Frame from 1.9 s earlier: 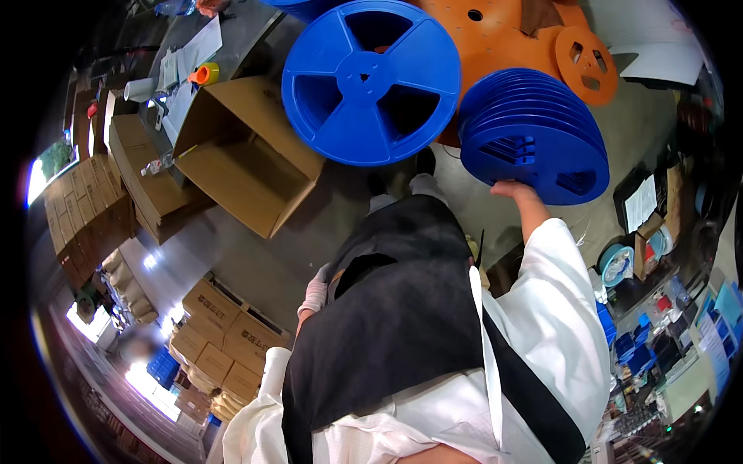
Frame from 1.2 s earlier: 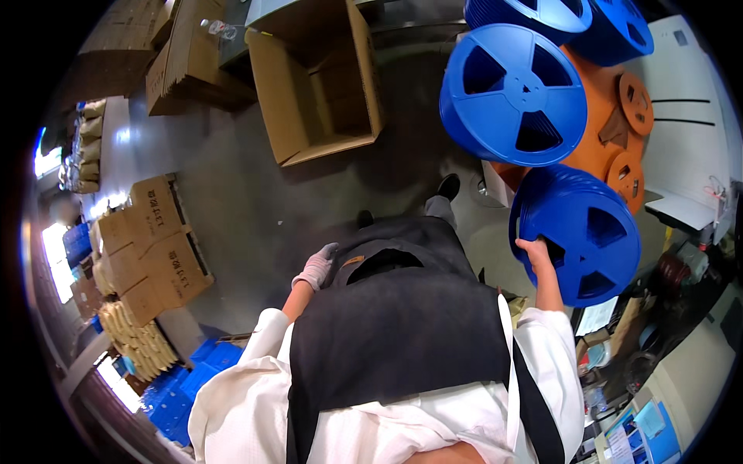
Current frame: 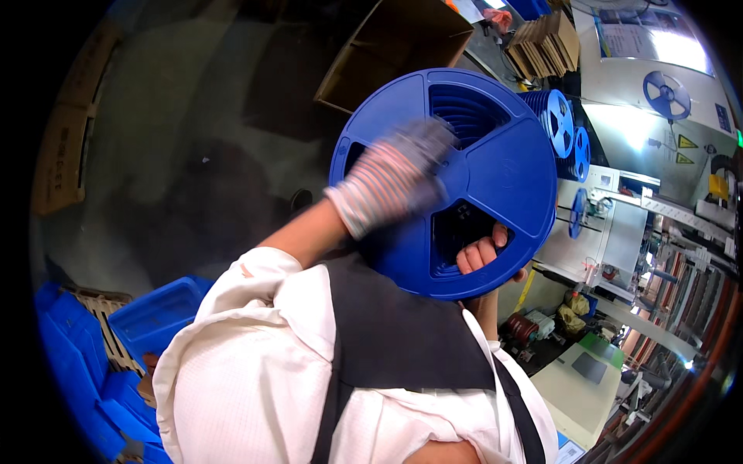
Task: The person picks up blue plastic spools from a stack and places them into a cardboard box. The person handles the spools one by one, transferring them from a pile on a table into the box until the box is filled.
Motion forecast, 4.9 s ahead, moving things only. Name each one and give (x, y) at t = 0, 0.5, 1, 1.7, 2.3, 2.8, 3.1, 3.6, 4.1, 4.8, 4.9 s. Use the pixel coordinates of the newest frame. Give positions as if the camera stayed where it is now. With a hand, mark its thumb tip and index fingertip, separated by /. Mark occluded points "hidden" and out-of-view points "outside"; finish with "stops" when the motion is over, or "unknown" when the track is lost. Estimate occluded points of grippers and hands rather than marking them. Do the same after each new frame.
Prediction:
stack of blue plastic spools: (445, 186) (453, 178) (469, 159) (475, 140) (472, 148) (471, 154) (464, 157) (464, 156) (461, 159) (473, 173) (479, 195)
blue plastic spool: (441, 176) (448, 161) (463, 135) (426, 24) (427, 38) (392, 60) (426, 50) (428, 49) (426, 59) (457, 68) (467, 82)
blue plastic spool: hidden hidden hidden (472, 123) (473, 136) (472, 144) (468, 148) (467, 145) (465, 148) (465, 155) (465, 160)
left hand: (438, 183)/(445, 139) (348, 196)/(375, 178) (379, 160)/(407, 149) (352, 16)/(355, 17) (362, 25)/(367, 29) (348, 50)/(350, 50) (365, 33)/(366, 38) (366, 33)/(369, 36) (359, 42)/(363, 44) (382, 44)/(390, 51) (385, 50)/(403, 58)
right hand: (527, 279)/(501, 241) (535, 238)/(508, 203) (532, 201)/(504, 169) (527, 193)/(505, 166) (523, 201)/(503, 179) (515, 207)/(499, 187) (512, 211)/(497, 191) (511, 211)/(497, 190) (512, 212)/(496, 190) (513, 210)/(496, 189) (511, 213)/(491, 195)

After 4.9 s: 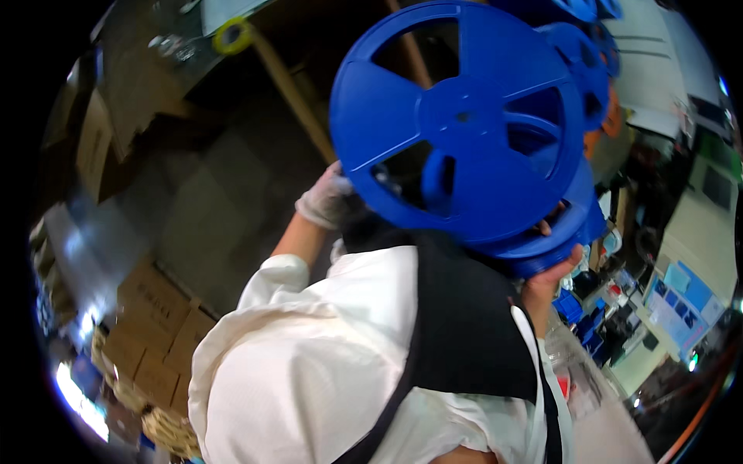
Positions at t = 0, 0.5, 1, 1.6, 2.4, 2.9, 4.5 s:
stack of blue plastic spools: (546, 226) (561, 234) (540, 179) (528, 162) (534, 203) (504, 189) (514, 185)
blue plastic spool: (461, 118) (487, 144) (523, 158) (504, 175) (456, 128) (358, 97) (336, 109)
blue plastic spool: (517, 186) (520, 183) (530, 161) (514, 156) (503, 176) (496, 167) (509, 162)
left hand: (360, 190)/(379, 165) (386, 173)/(398, 159) (392, 95)/(440, 115) (399, 97)/(419, 101) (342, 153)/(356, 125) (304, 138)/(300, 119) (427, 203)/(451, 180)
right hand: (578, 248)/(558, 206) (583, 261)/(563, 203) (586, 270)/(563, 214) (581, 285)/(563, 238) (573, 236)/(549, 195) (572, 236)/(545, 193) (595, 237)/(572, 195)

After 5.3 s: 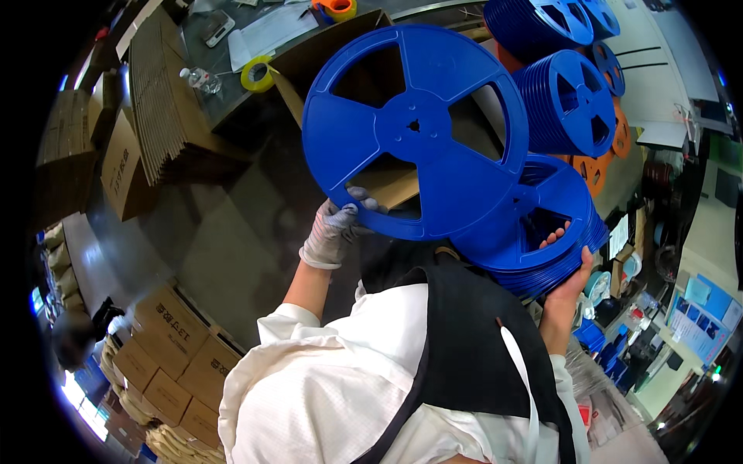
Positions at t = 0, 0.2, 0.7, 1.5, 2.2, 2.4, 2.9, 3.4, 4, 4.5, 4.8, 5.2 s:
stack of blue plastic spools: (532, 226) (527, 225) (523, 223) (520, 225) (535, 222) (531, 215) (527, 206) (541, 230) (513, 210) (526, 196) (516, 200) (521, 203)
blue plastic spool: (414, 128) (410, 130) (399, 134) (409, 150) (505, 201) (516, 210) (513, 214) (471, 173) (364, 138) (348, 146) stops
blue plastic spool: (519, 200) (515, 203) (510, 202) (510, 204) (528, 211) (526, 206) (520, 201) (517, 203) (500, 194) (526, 197) (513, 197) (513, 187)
left hand: (354, 208)/(361, 190) (356, 207)/(360, 191) (352, 205)/(357, 189) (364, 204)/(370, 191) (418, 215)/(427, 205) (427, 211)/(440, 195) (427, 138)/(442, 146) (379, 207)/(386, 195) (351, 159)/(340, 160) (437, 131)/(417, 98) (530, 237)/(547, 191) (444, 245)/(459, 206)
right hand: (586, 247)/(567, 223) (583, 245)/(565, 223) (578, 248)/(560, 223) (576, 250)/(558, 228) (600, 291)/(574, 238) (595, 301)/(574, 245) (594, 298)/(577, 251) (587, 260)/(566, 227) (554, 249)/(544, 228) (611, 278)/(589, 247) (606, 274)/(576, 243) (608, 245)/(582, 219)

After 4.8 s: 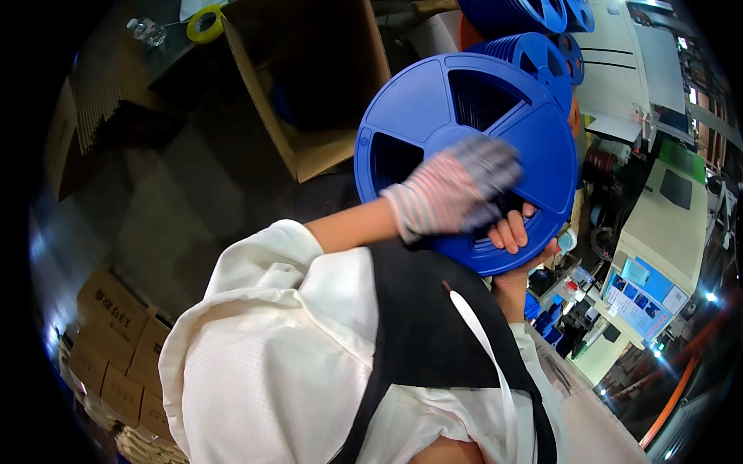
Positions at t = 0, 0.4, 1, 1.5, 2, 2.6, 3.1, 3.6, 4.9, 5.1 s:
stack of blue plastic spools: (468, 164) (471, 168) (469, 184) (470, 193) (475, 193) (465, 180) (468, 184) (479, 186) (488, 181) (478, 176)
blue plastic spool: (464, 160) (464, 150) (395, 82) (383, 81) (423, 130) (452, 174) (446, 186) (420, 127) (305, 97) (305, 97)
blue plastic spool: hidden hidden (460, 164) (454, 175) (461, 176) (461, 173) (460, 174) (462, 169) (490, 177) (477, 171)
left hand: (481, 202)/(502, 157) (388, 208)/(405, 167) (322, 157)/(327, 136) (298, 158)/(308, 140) (318, 175)/(332, 160) (342, 179)/(359, 166) (337, 111)/(357, 120) (314, 164)/(325, 153) (368, 94)/(359, 70) (493, 207)/(514, 166)
right hand: (559, 243)/(528, 210) (561, 216)/(534, 188) (544, 208)/(521, 184) (534, 216)/(514, 191) (533, 227)/(518, 198) (535, 263)/(517, 222) (532, 270)/(517, 233) (524, 209)/(506, 183) (552, 263)/(539, 233) (549, 260)/(532, 228)

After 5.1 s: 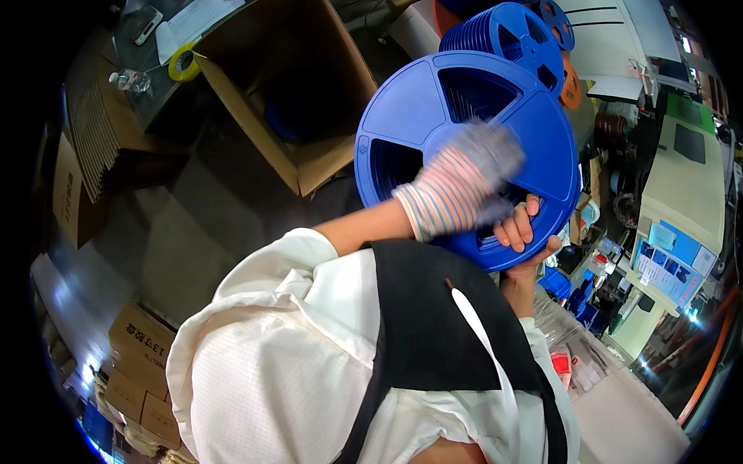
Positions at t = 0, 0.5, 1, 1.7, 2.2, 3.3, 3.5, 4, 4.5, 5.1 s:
stack of blue plastic spools: (468, 161) (477, 173) (483, 180) (484, 166) (473, 149) (470, 175) (473, 175) (479, 174) (473, 149) (469, 160)
blue plastic spool: (467, 157) (469, 159) (401, 75) (457, 138) (446, 149) (328, 90) (312, 100) (311, 109) (296, 93) (296, 93)
blue plastic spool: hidden hidden hidden hidden hidden (460, 159) (464, 159) (471, 159) (468, 147) (469, 146)
left hand: (489, 192)/(503, 145) (379, 201)/(399, 178) (331, 162)/(335, 142) (345, 180)/(360, 167) (330, 66)/(350, 67) (252, 150)/(263, 138) (252, 152)/(258, 144) (278, 140)/(253, 140) (400, 116)/(394, 71) (358, 193)/(381, 166)
right hand: (557, 241)/(535, 209) (559, 230)/(539, 200) (551, 204)/(532, 183) (555, 230)/(531, 188) (548, 233)/(524, 197) (532, 197)/(517, 177) (537, 202)/(522, 181) (547, 215)/(528, 194) (565, 234)/(542, 214) (569, 222)/(544, 206)

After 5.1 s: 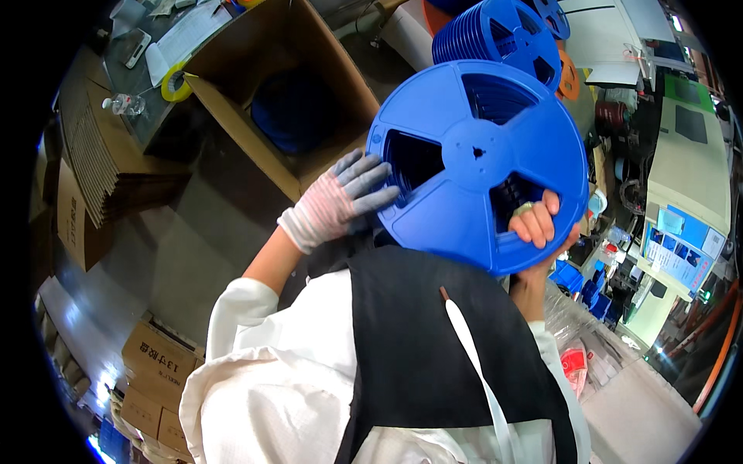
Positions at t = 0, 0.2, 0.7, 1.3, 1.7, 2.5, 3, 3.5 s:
stack of blue plastic spools: (477, 167) (474, 164) (489, 170) (483, 172) (479, 172) (486, 180) (472, 178) (480, 162)
blue plastic spool: (477, 154) (469, 148) (404, 114) (448, 185) (433, 188) (348, 120) (289, 142) (257, 119)
left hand: (365, 208)/(387, 178) (374, 188)/(397, 171) (321, 203)/(327, 185) (349, 218)/(361, 198) (307, 99)/(333, 98) (284, 175)/(292, 159) (279, 159)/(278, 152) (303, 149)/(279, 133)
right hand: (582, 226)/(557, 211) (586, 195)/(555, 173) (553, 183)/(529, 166) (554, 220)/(536, 182) (553, 221)/(535, 186) (537, 187)/(518, 171) (525, 193)/(509, 183) (553, 224)/(536, 206)

